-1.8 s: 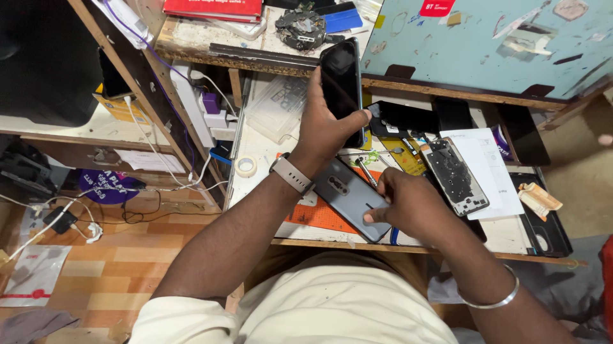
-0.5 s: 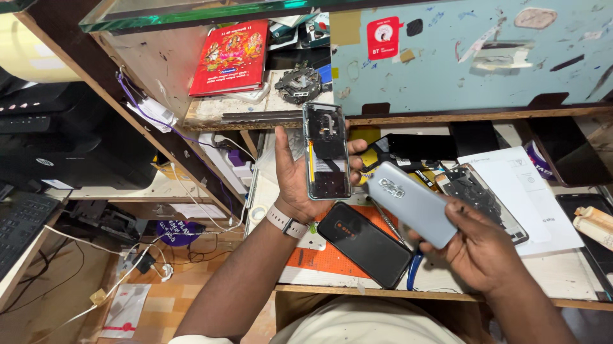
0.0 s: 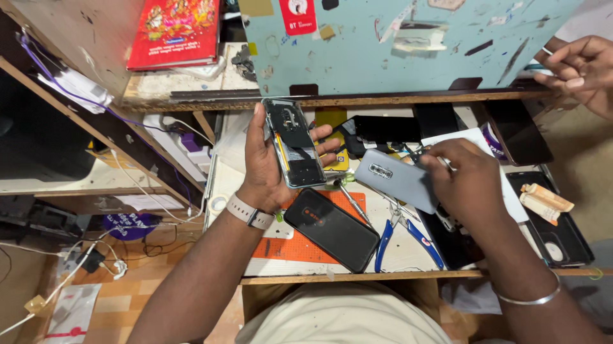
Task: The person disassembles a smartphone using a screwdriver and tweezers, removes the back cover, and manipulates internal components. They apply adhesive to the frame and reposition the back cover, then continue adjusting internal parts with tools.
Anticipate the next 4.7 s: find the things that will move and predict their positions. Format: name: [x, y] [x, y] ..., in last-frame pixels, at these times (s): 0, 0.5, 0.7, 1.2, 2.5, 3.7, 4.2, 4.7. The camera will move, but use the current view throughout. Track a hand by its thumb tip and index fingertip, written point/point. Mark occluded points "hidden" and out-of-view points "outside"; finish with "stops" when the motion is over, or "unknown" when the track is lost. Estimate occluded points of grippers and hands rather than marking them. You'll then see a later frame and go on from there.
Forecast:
smartphone with exposed internals: [294, 143] [305, 172] [297, 177] [289, 226] [274, 234] [324, 208] [324, 215] [324, 215]
crumpled orange-white paper: [545, 203] [545, 203] [545, 203] [545, 203] [546, 203] [440, 221] [272, 226] hidden
left hand: [251, 108]/[311, 116] [281, 117]/[336, 143] [277, 124]/[334, 146] [267, 195]/[324, 200] [243, 211]/[290, 204] [288, 218]/[306, 202] [220, 257]/[222, 263] [99, 216]/[86, 196]
right hand: [419, 159]/[430, 154] [441, 135]/[443, 134] [453, 135]/[456, 135] [546, 122]/[558, 129] [571, 208]/[577, 187] [449, 231]/[454, 225] [369, 266]/[373, 237] [389, 213]/[400, 205]

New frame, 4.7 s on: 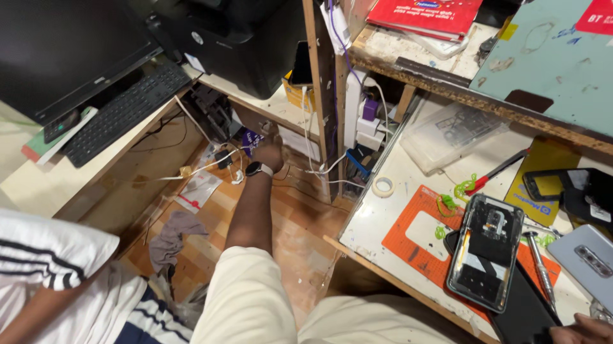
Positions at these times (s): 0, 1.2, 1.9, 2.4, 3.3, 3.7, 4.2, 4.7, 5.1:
smartphone with exposed internals: [486, 252] [486, 252] [486, 252] [486, 252] [486, 252] [486, 252] [500, 268] [508, 252] [519, 228]
left hand: [285, 149]/[283, 128] [254, 135]/[260, 134] [398, 258]/[385, 232] [509, 340]/[500, 310] [502, 322]/[493, 300] [507, 298]/[496, 283] [593, 204]/[538, 205] [607, 197]/[577, 200] [558, 257]/[578, 215]
right hand: [556, 304]/[578, 305] outside outside outside unknown

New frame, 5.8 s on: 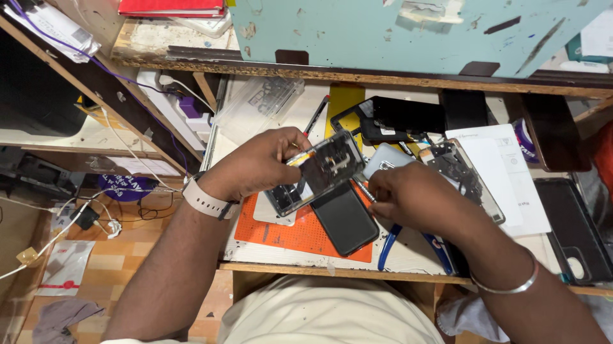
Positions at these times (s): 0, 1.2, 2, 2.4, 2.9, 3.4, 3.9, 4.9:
smartphone with exposed internals: [316, 173] [341, 190] [343, 189] [344, 192] [347, 195] [340, 192] stops
silver precision screwdriver: [366, 191] [407, 169] [404, 165] [405, 161] [405, 161] [399, 158] [412, 129] [368, 164]
left hand: [300, 180]/[312, 158] [323, 162]/[342, 149] [327, 158]/[337, 146] [329, 160]/[341, 150] [330, 163]/[347, 155] [328, 160]/[342, 149] [327, 159]/[340, 148] [324, 157]/[337, 147]
right hand: [374, 208]/[374, 194] [384, 170]/[386, 155] [382, 168]/[382, 156] [383, 166]/[383, 156] [387, 169]/[383, 162] [386, 166]/[382, 158] [401, 128]/[389, 131] [363, 169]/[361, 160]

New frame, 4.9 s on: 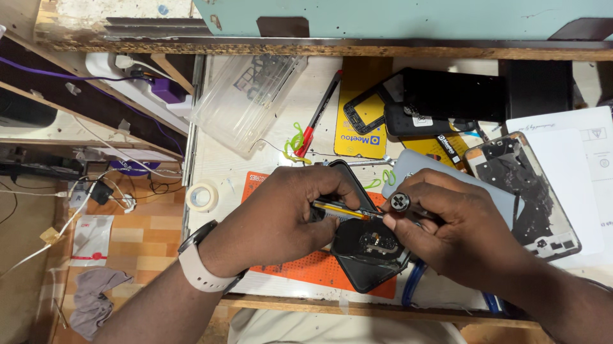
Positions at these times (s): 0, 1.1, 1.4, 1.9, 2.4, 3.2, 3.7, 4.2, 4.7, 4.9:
smartphone with exposed internals: [352, 231] [352, 236] [355, 236] [352, 239] [345, 246] [301, 233] [282, 163] [362, 257] [366, 246] [366, 244]
silver precision screwdriver: [397, 204] [394, 204] [434, 152] [432, 149] [447, 164] [414, 167] stops
left hand: [330, 224]/[351, 208] [323, 233]/[370, 212] [329, 233]/[367, 210] [327, 234]/[363, 213] [320, 239]/[357, 217] [276, 226]/[309, 182] [242, 171]/[259, 124] [330, 256]/[372, 230] [331, 249]/[374, 222] [333, 246]/[367, 216]
right hand: [389, 226]/[387, 209] [394, 227]/[393, 212] [436, 170]/[435, 155] [444, 160]/[448, 145] [465, 154]/[482, 136] [465, 176]/[476, 160] [460, 177]/[471, 162] [420, 279]/[400, 192] [408, 269]/[384, 186] [407, 264]/[385, 182]

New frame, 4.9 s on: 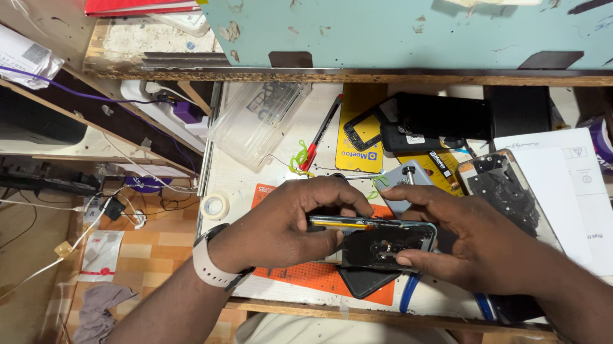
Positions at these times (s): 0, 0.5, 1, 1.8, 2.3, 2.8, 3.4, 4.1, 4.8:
right hand: [402, 261]/[382, 191] [402, 261]/[384, 192] [399, 263]/[383, 193] [399, 262]/[381, 193] [399, 262]/[382, 193] [399, 262]/[381, 193] [397, 261]/[381, 191] [392, 261]/[379, 190] [399, 259]/[389, 208]

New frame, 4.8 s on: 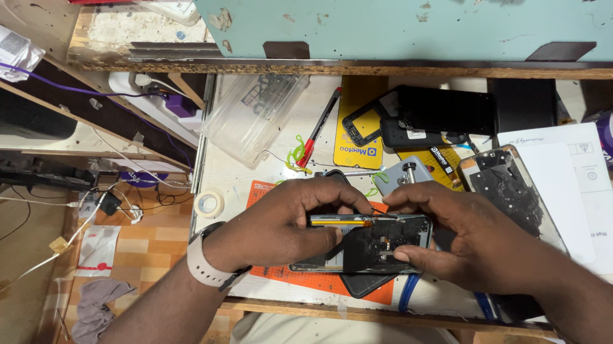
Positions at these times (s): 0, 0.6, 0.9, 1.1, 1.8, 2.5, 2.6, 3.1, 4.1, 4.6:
smartphone with exposed internals: [360, 244] [361, 244] [361, 243] [361, 243] [360, 243] [362, 243] [365, 241] [366, 242] [291, 319] outside
small white adhesive tube: hidden hidden hidden hidden hidden hidden hidden hidden [82, 324] [90, 292]
left hand: [335, 242]/[367, 214] [336, 243]/[366, 215] [336, 243]/[366, 214] [337, 244]/[367, 212] [332, 243]/[366, 217] [333, 242]/[361, 221] [337, 239]/[363, 220] [344, 237]/[366, 223] [279, 285]/[275, 242] outside
right hand: [399, 259]/[388, 204] [401, 260]/[392, 216] [401, 260]/[390, 213] [401, 261]/[392, 212] [399, 262]/[389, 211] [402, 254]/[388, 200] [407, 251]/[390, 196] [408, 246]/[391, 187] [292, 328]/[293, 268] [116, 308]/[97, 266]

